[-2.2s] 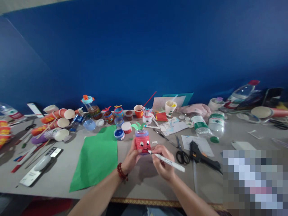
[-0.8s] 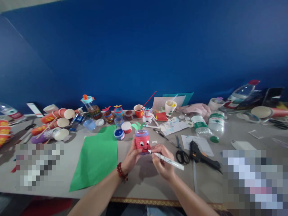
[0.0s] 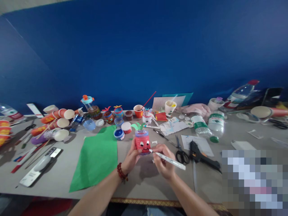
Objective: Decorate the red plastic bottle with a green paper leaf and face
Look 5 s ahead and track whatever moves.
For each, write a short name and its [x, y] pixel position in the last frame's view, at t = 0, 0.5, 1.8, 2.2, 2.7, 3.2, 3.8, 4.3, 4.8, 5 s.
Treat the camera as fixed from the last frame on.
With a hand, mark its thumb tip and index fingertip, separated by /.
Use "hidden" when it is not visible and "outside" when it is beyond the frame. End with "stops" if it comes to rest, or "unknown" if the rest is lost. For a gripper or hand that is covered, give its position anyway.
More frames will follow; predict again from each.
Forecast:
white acrylic marker pen: [168, 160] [167, 160] [169, 159] [169, 159] [169, 160] [169, 159] [172, 158] [168, 157] [172, 153] [173, 155]
left hand: [143, 149]/[141, 136] [143, 149]/[141, 136] [143, 149]/[142, 137] [143, 149]/[142, 137] [144, 149]/[142, 137] [144, 149]/[142, 136] [143, 148]/[142, 136] [142, 149]/[142, 137] [146, 153]/[142, 136] [146, 154]/[143, 137]
right hand: [155, 154]/[154, 154] [155, 154]/[154, 154] [156, 154]/[154, 154] [155, 152]/[154, 153] [155, 153]/[154, 154] [156, 153]/[154, 153] [158, 151]/[157, 152] [156, 153]/[155, 154] [160, 147]/[159, 148] [160, 147]/[160, 147]

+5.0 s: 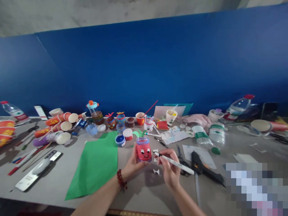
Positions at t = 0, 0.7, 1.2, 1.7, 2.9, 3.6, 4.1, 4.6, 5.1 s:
white acrylic marker pen: [175, 163] [176, 165] [176, 162] [176, 163] [167, 171] [166, 170] [168, 170] [167, 170] [170, 170]
left hand: [148, 162]/[144, 144] [148, 163]/[145, 144] [149, 164]/[144, 144] [150, 164]/[145, 144] [153, 166]/[143, 145] stops
right hand: [161, 155]/[162, 155] [162, 155]/[162, 152] [163, 154]/[163, 153] [162, 156]/[162, 155] [154, 162]/[153, 161] [153, 162]/[152, 161] [155, 161]/[154, 160] stops

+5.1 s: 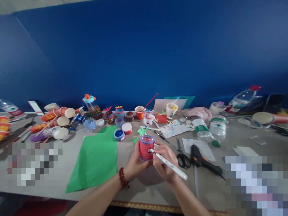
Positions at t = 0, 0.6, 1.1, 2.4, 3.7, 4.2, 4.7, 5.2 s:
white acrylic marker pen: [170, 164] [168, 165] [168, 164] [172, 165] [176, 164] [172, 162] [175, 165] [167, 167]

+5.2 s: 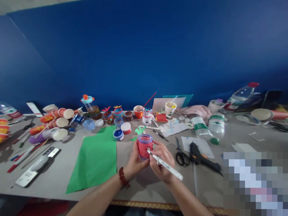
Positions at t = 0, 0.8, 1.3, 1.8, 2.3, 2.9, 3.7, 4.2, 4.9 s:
white acrylic marker pen: [166, 165] [172, 165] [173, 153] [171, 157] [171, 157] [173, 158] stops
right hand: [152, 156]/[152, 156] [156, 156]/[156, 156] [159, 148]/[158, 147] [156, 152]/[156, 151] [156, 152]/[156, 151] [157, 151]/[157, 149] stops

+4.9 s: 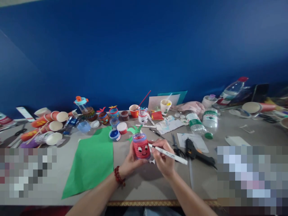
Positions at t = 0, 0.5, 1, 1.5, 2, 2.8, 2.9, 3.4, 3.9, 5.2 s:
white acrylic marker pen: [168, 154] [169, 154] [168, 155] [169, 154] [171, 152] [168, 154] [168, 154] [167, 154] [168, 154] [165, 160]
right hand: [154, 148]/[154, 147] [154, 148]/[154, 148] [153, 149]/[153, 149] [154, 149]/[154, 148] [157, 147]/[156, 148] [153, 150]/[153, 150] [153, 150]/[153, 150] [153, 150]/[152, 150] [153, 150]/[152, 150] [150, 153]/[149, 152]

